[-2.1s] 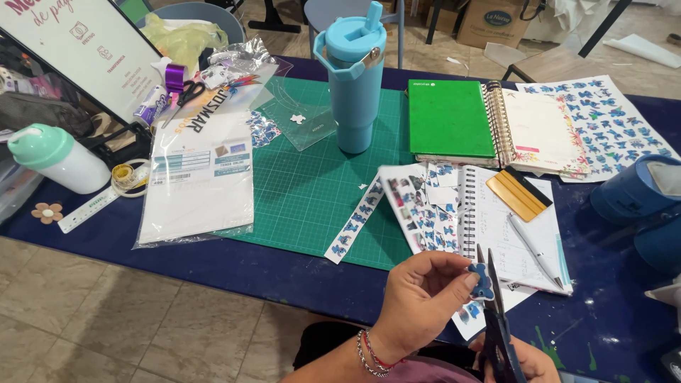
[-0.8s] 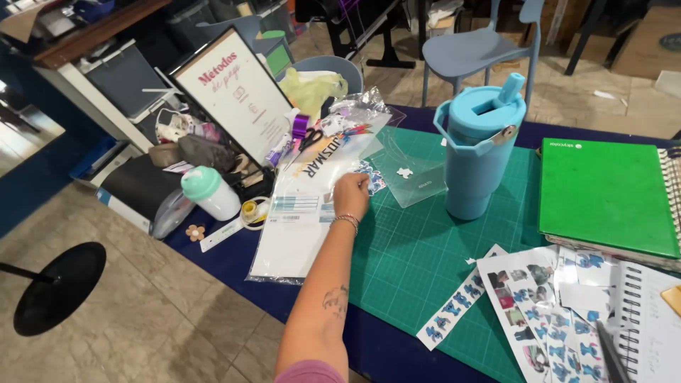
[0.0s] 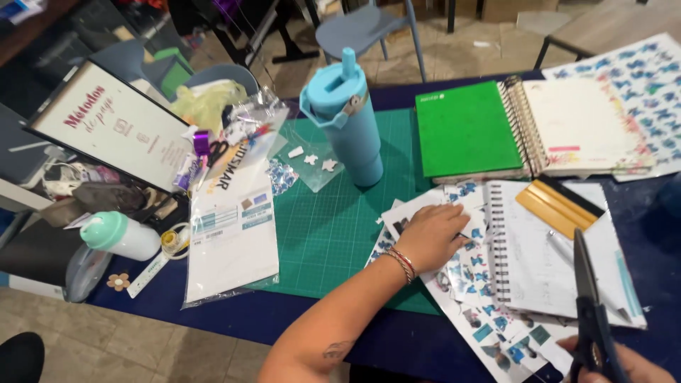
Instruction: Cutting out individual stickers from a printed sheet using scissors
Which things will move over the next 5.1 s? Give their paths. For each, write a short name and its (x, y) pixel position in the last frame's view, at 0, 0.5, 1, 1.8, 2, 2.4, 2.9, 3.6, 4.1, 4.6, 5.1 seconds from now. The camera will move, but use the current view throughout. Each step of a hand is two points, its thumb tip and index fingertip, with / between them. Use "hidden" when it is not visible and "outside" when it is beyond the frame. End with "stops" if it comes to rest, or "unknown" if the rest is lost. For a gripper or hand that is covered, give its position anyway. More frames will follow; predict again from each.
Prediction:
dark-handled scissors: hidden (554, 246) (514, 234) (534, 237) (534, 234) (536, 233) (540, 233) (533, 237) (540, 236) (537, 236) (535, 239)
blue character sticker with pink hearts: hidden (455, 186) (487, 168) (519, 188) (522, 191) (523, 191) (525, 191) (509, 186) (514, 188) (508, 183) (502, 176)
left hand: (467, 243)/(466, 220) (443, 198)/(447, 172) (484, 176)/(472, 150) (505, 194)/(493, 192) (507, 199)/(497, 197) (510, 203)/(498, 201) (513, 205)/(499, 203) (499, 193)/(495, 185) (504, 198)/(495, 190) (512, 201)/(495, 177) (491, 186)/(484, 179)

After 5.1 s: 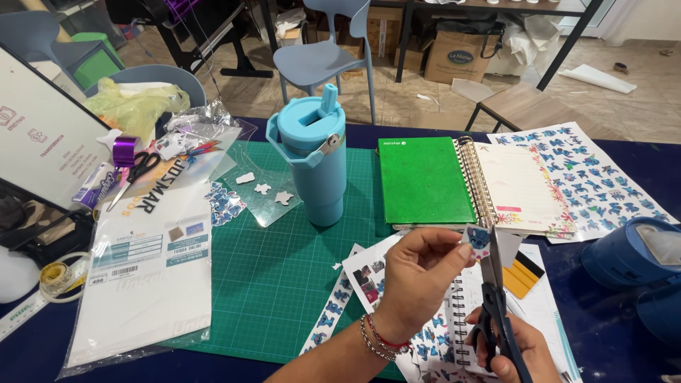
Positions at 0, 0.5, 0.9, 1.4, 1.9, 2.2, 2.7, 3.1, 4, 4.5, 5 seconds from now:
dark-handled scissors: (494, 300) (496, 300) (503, 300) (504, 297) (507, 298) (508, 296) (506, 298) (504, 298) (504, 298) (497, 303) (496, 306)
blue character sticker with pink hearts: (479, 240) (486, 251) (491, 253) (492, 255) (497, 262) (494, 258) (490, 256) (486, 253) (480, 253) (466, 253) (463, 252)
left hand: (468, 250)/(461, 241) (474, 255)/(472, 247) (483, 264)/(477, 252) (486, 266)/(479, 260) (491, 271)/(483, 267) (484, 267)/(482, 260) (477, 261)/(475, 253) (472, 255)/(472, 248) (466, 253)/(470, 245) (451, 251)/(458, 245) (449, 248)/(457, 243)
right hand: (495, 358)/(470, 320) (502, 361)/(466, 312) (507, 357)/(472, 313) (503, 358)/(473, 315) (506, 357)/(476, 313) (507, 356)/(475, 314) (509, 357)/(476, 318) (507, 355)/(476, 320) (511, 357)/(479, 316) (508, 360)/(483, 328) (500, 358)/(485, 332)

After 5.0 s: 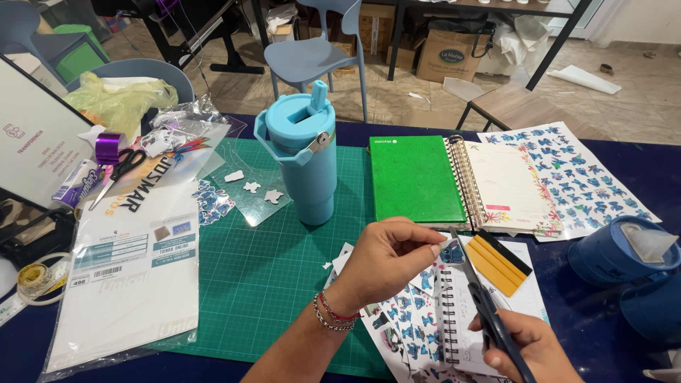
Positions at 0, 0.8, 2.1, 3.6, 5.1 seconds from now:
blue character sticker with pink hearts: (451, 252) (451, 253) (465, 256) (463, 254) (476, 267)
left hand: (438, 248)/(446, 243) (448, 251)/(452, 238) (464, 255)/(462, 245) (460, 259)/(464, 236) (474, 274)/(476, 252)
right hand: (488, 357)/(473, 330) (476, 315)/(454, 315) (482, 364)/(449, 309) (483, 365)/(456, 322) (492, 359)/(461, 320)

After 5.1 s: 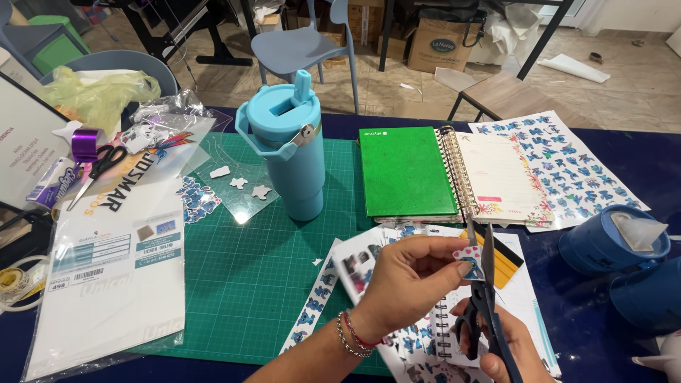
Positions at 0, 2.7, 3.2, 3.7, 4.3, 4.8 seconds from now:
dark-handled scissors: (482, 297) hidden hidden hidden (517, 269) (494, 273)
blue character sticker with pink hearts: (468, 262) (221, 176) hidden hidden hidden hidden
left hand: (467, 269)/(468, 246) (239, 190)/(230, 189) (251, 185)/(224, 175) (229, 201)/(211, 186) (420, 287)/(420, 266) (399, 281)/(399, 282)

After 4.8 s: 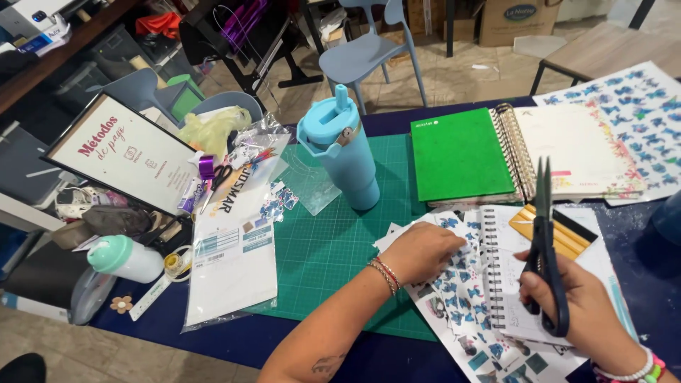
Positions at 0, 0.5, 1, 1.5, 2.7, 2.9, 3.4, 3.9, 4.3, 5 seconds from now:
dark-handled scissors: (543, 239) (559, 243) (543, 252) (497, 280) (508, 279) (505, 278) (512, 275) stops
blue character sticker on white paper rectangle: hidden (517, 268) (461, 241) (441, 228) (460, 229) (464, 236) (475, 243) (477, 243) (472, 242) (460, 233)
left hand: (448, 253)/(447, 254) (500, 286)/(511, 275) (462, 247)/(458, 226) (445, 234)/(434, 219) (452, 239)/(442, 230) (459, 246)/(449, 238) (470, 254)/(459, 247) (473, 256)/(459, 248) (468, 255)/(458, 248) (450, 241)/(445, 236)
right hand: (524, 277)/(519, 260) (520, 283)/(526, 255) (528, 302)/(506, 287) (505, 337)/(480, 288) (508, 332)/(487, 289) (505, 336)/(484, 291) (505, 330)/(492, 298) (505, 324)/(491, 300) (505, 321)/(489, 291) (513, 327)/(496, 296)

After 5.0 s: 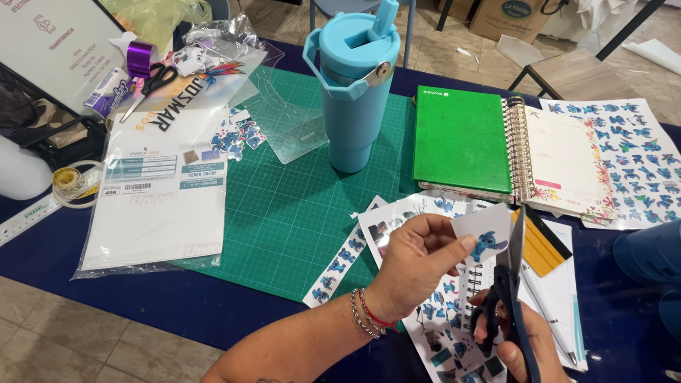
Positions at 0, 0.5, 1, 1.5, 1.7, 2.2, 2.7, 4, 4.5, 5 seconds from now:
dark-handled scissors: (505, 285) (493, 288) (484, 292) (481, 296) (484, 297) (493, 296) (502, 297) (512, 299) (511, 296) (499, 294)
blue character sticker on white paper rectangle: (483, 236) (472, 227) (476, 227) (479, 236) (485, 246) (487, 239) (496, 248) (499, 257) (494, 241) (479, 235)
left hand: (471, 243)/(462, 233) (456, 226)/(454, 201) (456, 224)/(452, 212) (456, 231)/(461, 213) (463, 239)/(469, 222) (465, 239)/(462, 222) (478, 254)/(467, 242) (496, 280)/(482, 272) (473, 252)/(467, 237) (456, 232)/(458, 220)
right hand: (504, 342)/(475, 299) (495, 346)/(466, 308) (489, 347)/(462, 317) (492, 358)/(459, 322) (498, 362)/(459, 316) (501, 360)/(468, 315) (512, 364)/(467, 307) (506, 357)/(477, 310) (505, 350)/(480, 314) (498, 353)/(473, 317)

